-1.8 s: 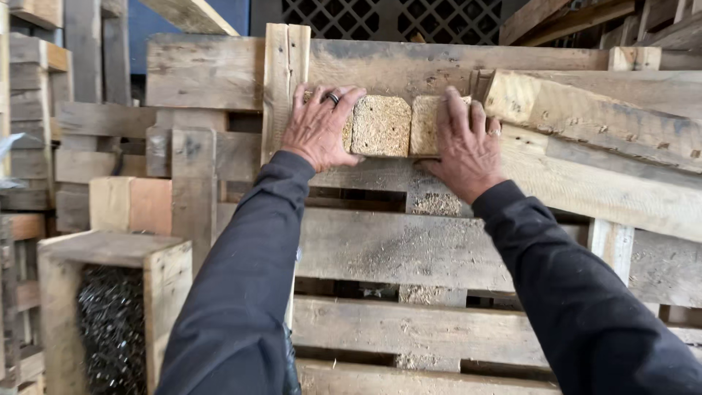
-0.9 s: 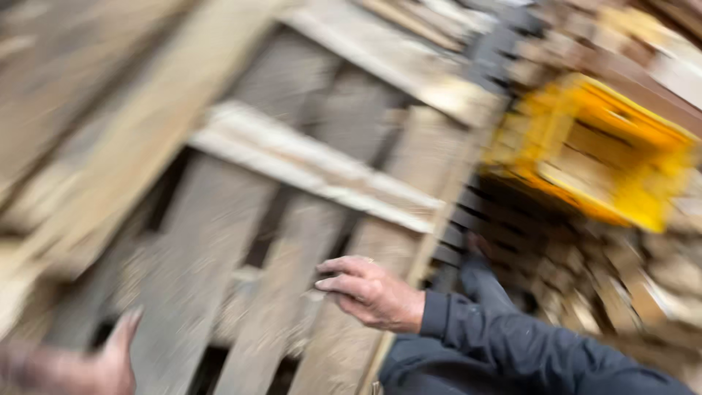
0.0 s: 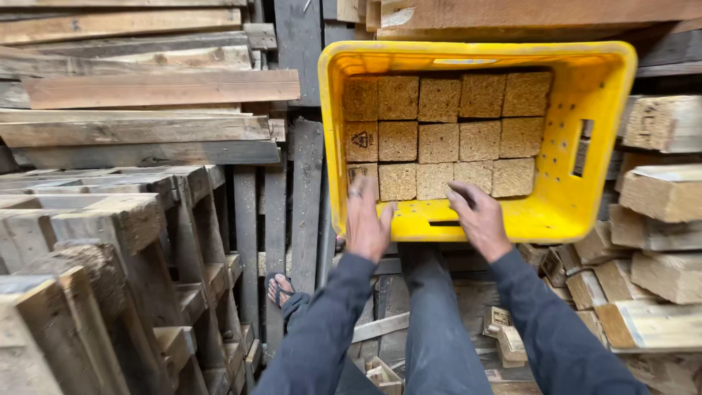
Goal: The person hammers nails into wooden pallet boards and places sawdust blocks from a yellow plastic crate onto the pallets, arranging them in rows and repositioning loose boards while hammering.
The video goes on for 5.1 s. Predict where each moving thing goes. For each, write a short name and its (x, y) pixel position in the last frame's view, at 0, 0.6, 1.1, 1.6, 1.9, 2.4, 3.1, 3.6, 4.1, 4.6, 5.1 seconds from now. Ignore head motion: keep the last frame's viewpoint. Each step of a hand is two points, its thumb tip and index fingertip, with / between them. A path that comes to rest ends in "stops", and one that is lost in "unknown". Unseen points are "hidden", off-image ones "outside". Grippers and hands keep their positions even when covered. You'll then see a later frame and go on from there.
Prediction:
stamped sawdust block: (361, 140) (361, 140) (356, 128) (375, 137) (416, 153) (421, 160) (421, 160) (421, 160) (433, 168) (409, 190) outside
sawdust block: (361, 99) (344, 98) (347, 98) (438, 101) (460, 132) (459, 133) (467, 132) (473, 131) (465, 141) (476, 148) outside
sawdust block: (363, 180) (363, 180) (363, 180) (363, 180) (363, 180) (360, 177) (491, 125) (525, 109) (502, 110) (530, 108) outside
left hand: (395, 200)/(370, 167) (393, 171)/(337, 154) (374, 143)/(345, 135) (399, 167)/(366, 153) (441, 198)/(427, 172) (374, 167)/(371, 141) (487, 177)/(468, 113) (493, 168)/(448, 105) (445, 199)/(403, 159) (424, 237)/(371, 183) outside
right hand: (441, 184)/(441, 171) (341, 123)/(318, 60) (347, 119)/(325, 66) (445, 139)/(449, 83) (460, 166)/(466, 121) (447, 136)/(478, 112) (532, 101)/(519, 94) (540, 100)/(545, 85) (507, 91)/(526, 81) (560, 122)/(553, 112) outside

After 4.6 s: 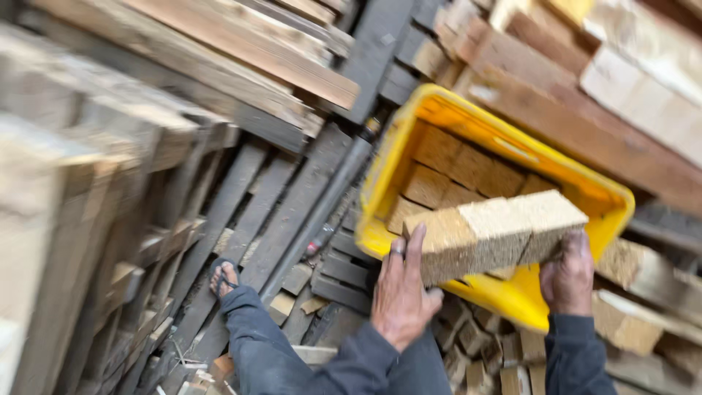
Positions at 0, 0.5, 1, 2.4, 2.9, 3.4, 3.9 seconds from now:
stamped sawdust block: (441, 244) outside outside hidden hidden hidden hidden
sawdust block: (496, 234) outside outside hidden hidden hidden hidden
sawdust block: (551, 223) outside outside hidden hidden hidden hidden
sawdust block: (404, 215) (404, 215) (404, 215) (404, 215) (396, 227) (398, 225) (385, 212)
sawdust block: (424, 187) (424, 187) (424, 187) (424, 187) (424, 187) (424, 187) (401, 187)
sawdust block: (437, 149) (437, 149) (437, 149) (437, 149) (437, 149) (407, 164) (405, 154)
left hand: (432, 287)/(412, 224) outside outside (406, 248)/(382, 233) (396, 221)/(362, 226) (411, 229)/(375, 205) (404, 218)/(366, 176)
right hand: (556, 242)/(555, 232) outside outside (424, 299)/(423, 289) (428, 173)/(432, 154) (403, 168)/(411, 132) (387, 161)/(417, 126)

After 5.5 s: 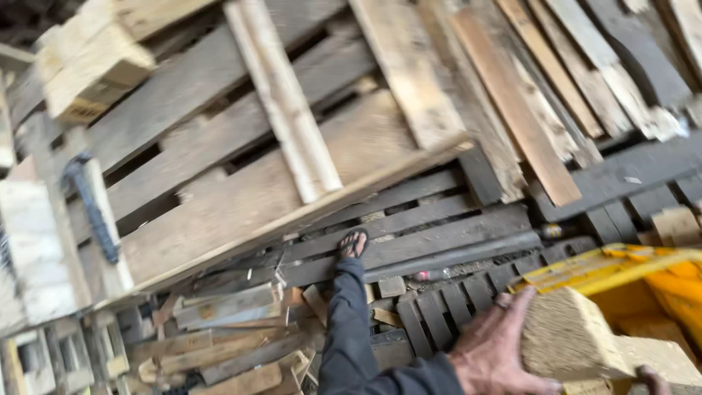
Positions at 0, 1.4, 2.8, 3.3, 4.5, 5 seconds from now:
sawdust block: (565, 335) (220, 210) (216, 206) (216, 206) (209, 203) (163, 209)
sawdust block: (614, 357) (283, 196) (255, 180) (255, 180) (274, 172) (250, 171)
sawdust block: (661, 368) (410, 138) (375, 150) (402, 156) (370, 123) (370, 123)
left hand: (555, 393)/(527, 281) (292, 243)/(271, 174) (363, 136)/(368, 124) (406, 134)/(412, 128) (257, 240)/(231, 185) (223, 240)/(189, 207)
right hand: (628, 333)/outside (439, 215)/(489, 174) (330, 226)/(380, 179) (349, 234)/(398, 192) (309, 188)/(324, 157) (301, 207)/(281, 146)

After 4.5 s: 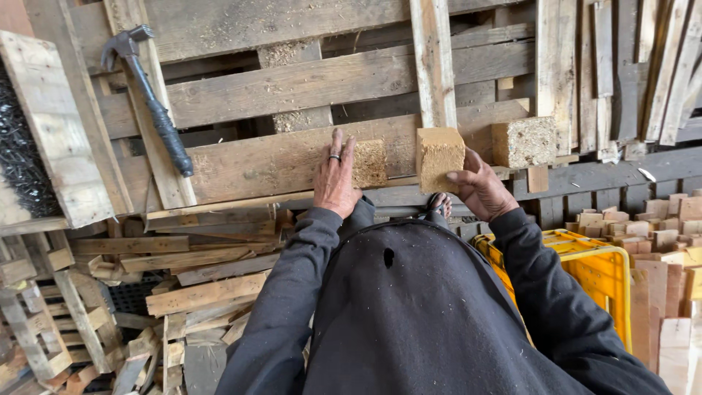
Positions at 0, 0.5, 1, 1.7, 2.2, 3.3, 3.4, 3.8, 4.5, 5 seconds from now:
sawdust block: (364, 163) (323, 158) (322, 167) (312, 161) (316, 160) (322, 176) (322, 175) (307, 176) (304, 190) (304, 190)
sawdust block: (440, 159) (407, 146) (399, 155) (399, 160) (399, 162) (398, 162) (398, 160) (400, 156) (398, 155) (396, 162)
left hand: (355, 191)/(349, 137) (331, 186)/(296, 144) (322, 183)/(299, 162) (289, 188)/(319, 131) (333, 186)/(292, 143) (315, 211)/(317, 151) (316, 209)/(318, 150) (303, 212)/(300, 152) outside outside
right hand: (453, 175)/(449, 143) (416, 179)/(423, 124) (420, 179)/(401, 134) (418, 184)/(403, 138) (414, 186)/(400, 142) (416, 189)/(404, 143) (419, 190)/(405, 144) (417, 184)/(411, 138) (411, 130)/(422, 116) (404, 151)/(413, 135)

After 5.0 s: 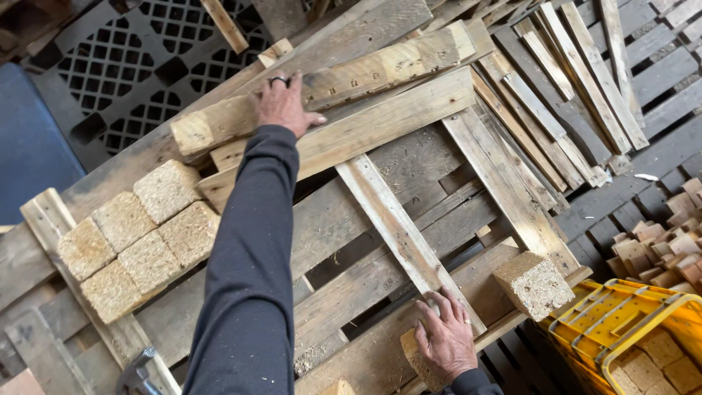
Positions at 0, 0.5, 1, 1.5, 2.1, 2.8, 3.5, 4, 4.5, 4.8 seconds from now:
sawdust block: (420, 353) (420, 356) (414, 351) (412, 348) (413, 352) (418, 350) (428, 364) (447, 364) stops
thick notched wooden board: (324, 88) (317, 77) (267, 151) stops
pale plank with grey patches: (351, 108) (351, 108) (346, 103) (342, 109) (352, 149) (387, 176) (389, 253) (396, 254) (403, 313) (389, 312)
grey plank with nail holes: (480, 39) (480, 39) (480, 39) (480, 39) (379, 137) (404, 178) (462, 272) stops
tan wooden plank: (340, 138) (340, 138) (340, 138) (340, 138) (371, 174) (371, 212) (438, 307) stops
left hand: (329, 121)/(294, 64) (325, 106)/(284, 65) (380, 150)/(338, 96) (377, 124)/(330, 87) (385, 151)/(343, 129) (415, 203)/(377, 160) (449, 271)/(428, 216) (434, 303)/(411, 251) (463, 374)/(440, 326) (446, 367)/(423, 319)
right hand: (419, 324)/(419, 301) (416, 328)/(415, 302) (409, 328)/(409, 306) (403, 331)/(399, 317) (405, 334)/(399, 319) (406, 331)/(404, 318) (412, 328)/(421, 311) (573, 293)/(555, 286) (582, 283)/(571, 276) (546, 284)/(538, 280)

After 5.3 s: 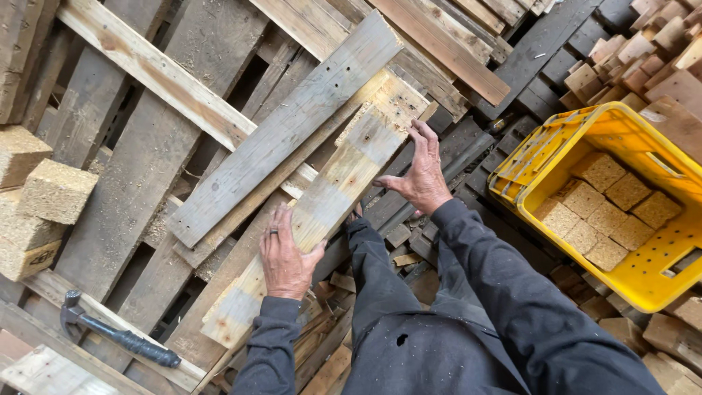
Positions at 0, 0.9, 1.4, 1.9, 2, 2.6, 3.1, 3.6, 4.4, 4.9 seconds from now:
pale plank with grey patches: (318, 208) (321, 206) (314, 215) (314, 211) (317, 204) (309, 114) (309, 114) hidden hidden hidden
left hand: (324, 244)/(285, 205) (397, 165)/(348, 123) (388, 168)/(349, 125) (391, 162)/(346, 120) (402, 164)/(346, 121) (327, 345)/(318, 340) outside outside outside outside
right hand: (375, 182)/(407, 124) (386, 173)/(411, 126) (371, 171)/(404, 121) (374, 164)/(403, 113) (379, 168)/(412, 114) (349, 292)/(330, 290) outside outside outside outside

